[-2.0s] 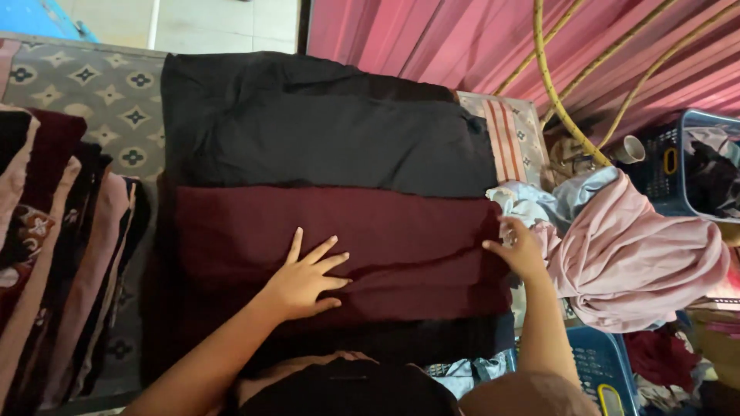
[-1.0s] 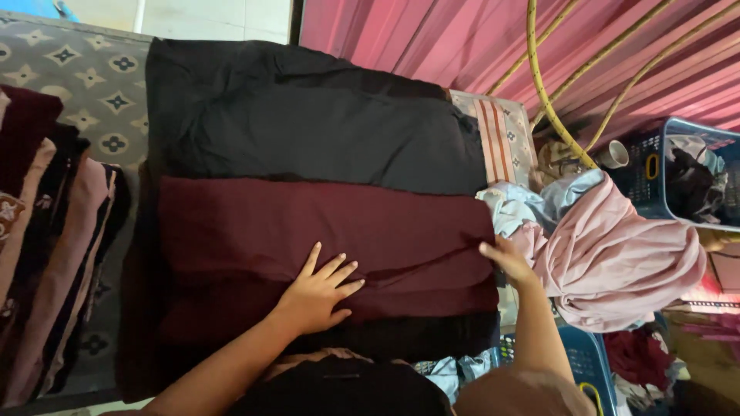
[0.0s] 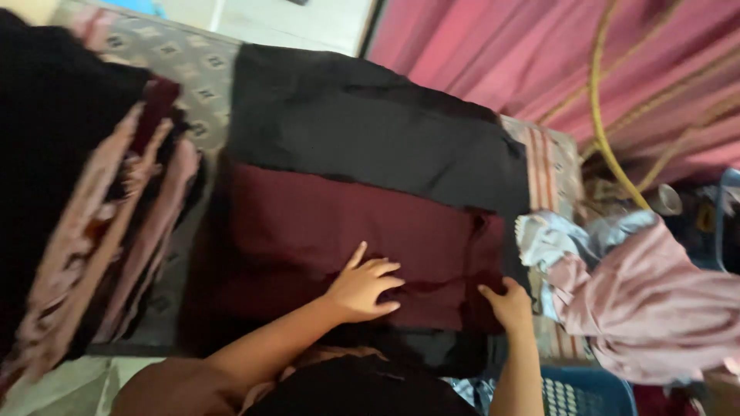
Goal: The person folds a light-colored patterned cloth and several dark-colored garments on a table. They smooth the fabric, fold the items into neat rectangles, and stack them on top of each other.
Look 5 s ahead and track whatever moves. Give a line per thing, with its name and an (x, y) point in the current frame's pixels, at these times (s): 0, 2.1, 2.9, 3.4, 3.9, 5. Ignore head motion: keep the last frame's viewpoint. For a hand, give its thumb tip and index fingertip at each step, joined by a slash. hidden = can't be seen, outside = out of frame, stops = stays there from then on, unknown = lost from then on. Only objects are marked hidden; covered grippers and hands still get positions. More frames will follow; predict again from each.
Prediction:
maroon garment: (361, 252) (309, 222) (296, 251) (300, 254) (299, 256) (32, 197)
left hand: (394, 309)/(401, 283) (301, 191)/(311, 183) (250, 216)/(236, 231) (245, 221)/(232, 228) (244, 218)/(234, 227) outside
right hand: (482, 289)/(501, 283) (314, 258)/(309, 250) (340, 217)/(334, 216) (341, 216)/(335, 207) (350, 212)/(352, 205) (106, 152)/(129, 131)

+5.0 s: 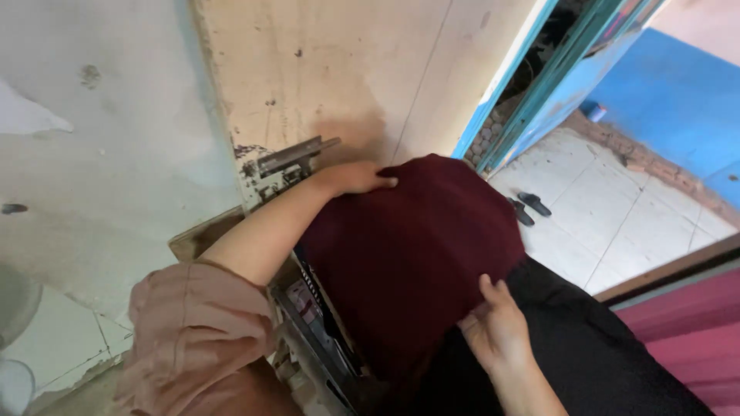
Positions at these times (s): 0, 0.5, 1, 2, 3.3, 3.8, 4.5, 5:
maroon garment: (407, 257) (406, 259) (398, 267) (415, 241) (412, 253) (417, 259) (410, 262) (404, 259)
left hand: (397, 180)/(401, 176) (406, 181)/(393, 167) (461, 249)/(467, 216) (375, 283)/(327, 249) (316, 309)/(302, 286) (121, 347)/(83, 339) outside outside/(60, 414)
right hand: (493, 276)/(497, 265) (512, 265)/(490, 261) (527, 255)/(536, 255) (357, 258)/(360, 208) (367, 258)/(373, 210) (373, 259)/(382, 210) (369, 264)/(377, 214) (365, 264)/(371, 214)

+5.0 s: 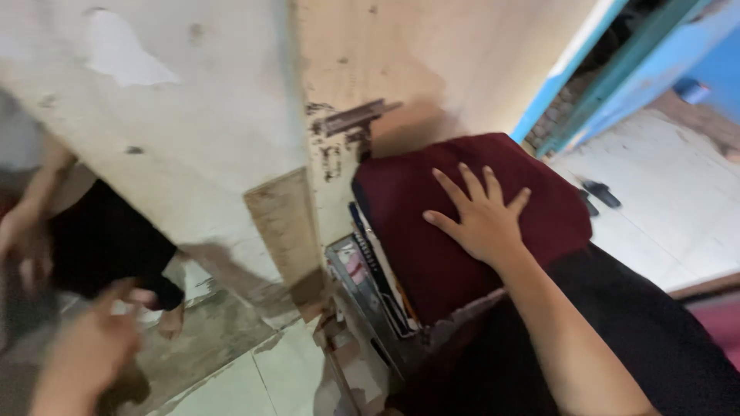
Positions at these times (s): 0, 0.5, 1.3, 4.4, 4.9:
maroon garment: (465, 222) (406, 258) stops
black garment: (619, 335) (619, 335) outside outside outside
left hand: (181, 346)/(175, 290) (402, 272)/(387, 228) (514, 407)/(512, 382) unknown
right hand: (430, 217)/(441, 172) (555, 300)/(592, 263) outside outside outside

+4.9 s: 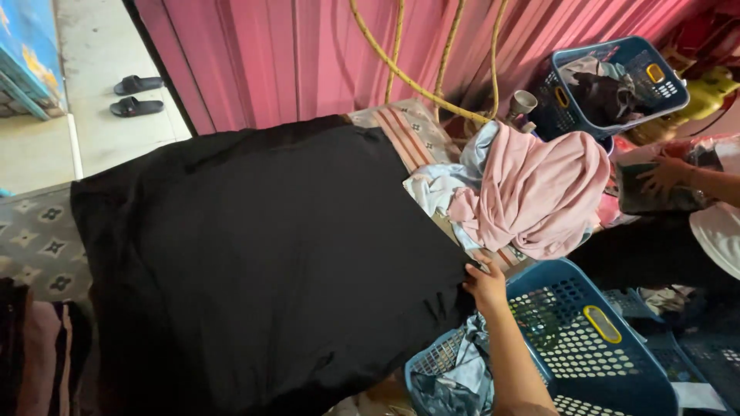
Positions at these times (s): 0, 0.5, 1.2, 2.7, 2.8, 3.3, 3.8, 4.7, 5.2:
black garment: (266, 260) (294, 261) (291, 260) (230, 258) (217, 261) (229, 268) (274, 255) (276, 269) (285, 274)
right hand: (468, 264)/(475, 253) (482, 264)/(474, 251) (447, 209)/(449, 207) (193, 169)/(207, 169) (173, 150)/(188, 154) (368, 172)/(352, 168) (433, 209)/(445, 195) (375, 164)/(361, 153) (426, 192)/(412, 184)

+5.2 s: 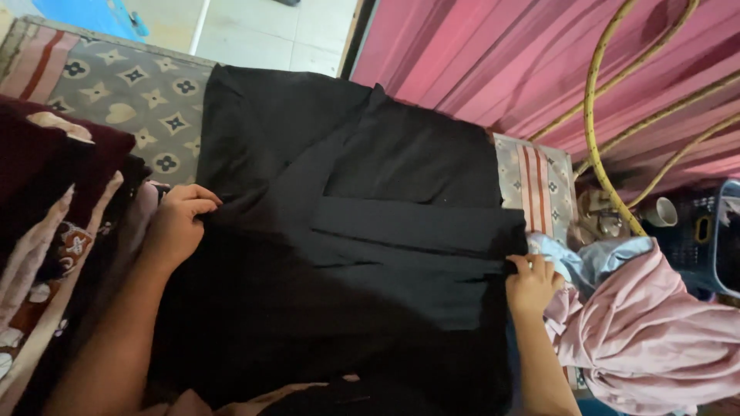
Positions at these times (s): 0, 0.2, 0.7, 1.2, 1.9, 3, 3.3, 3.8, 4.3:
black garment: (353, 272) (355, 275) (330, 276) (339, 288) (349, 288) (347, 281) (344, 284) (335, 284) (333, 286)
left hand: (198, 215)/(215, 206) (198, 219)/(220, 212) (224, 203)/(211, 199) (206, 199)/(205, 190) (304, 229)/(307, 209) (331, 259)/(342, 227) stops
right hand: (519, 274)/(512, 259) (511, 287)/(503, 266) (353, 156)/(360, 160) (412, 225)/(394, 221) (492, 283)/(496, 269) (550, 277)/(555, 261) (503, 234)/(518, 201) (502, 258)/(520, 253) (492, 249)/(508, 247)

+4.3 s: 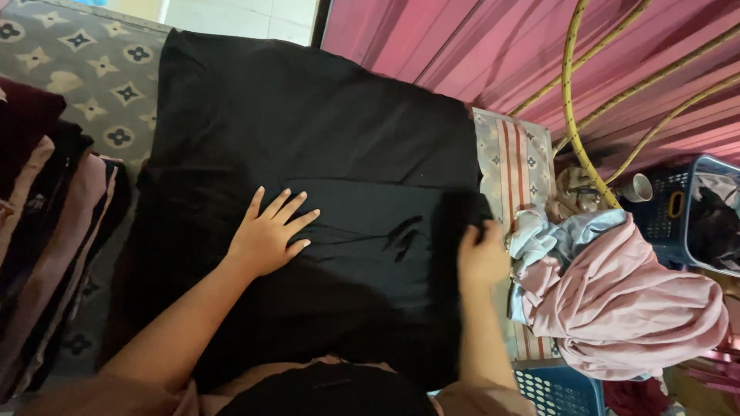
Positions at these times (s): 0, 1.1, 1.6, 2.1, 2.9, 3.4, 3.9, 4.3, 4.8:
black garment: (312, 272) (267, 290) (246, 266) (236, 270) (257, 270) (256, 272) (264, 271) stops
left hand: (307, 244)/(315, 212) (344, 237)/(350, 222) (164, 232)/(221, 233) (192, 211)/(229, 220) (222, 224)/(203, 219) (179, 202)/(167, 177) (219, 190)/(210, 177) (218, 184)/(206, 184) (216, 192)/(202, 182)
right hand: (474, 226)/(489, 223) (337, 255)/(353, 242) (276, 301)/(268, 284) (179, 345)/(173, 292) (220, 323)/(195, 310) (218, 328)/(195, 307) (211, 338)/(202, 302) (215, 322)/(206, 299) (250, 324)/(242, 308)

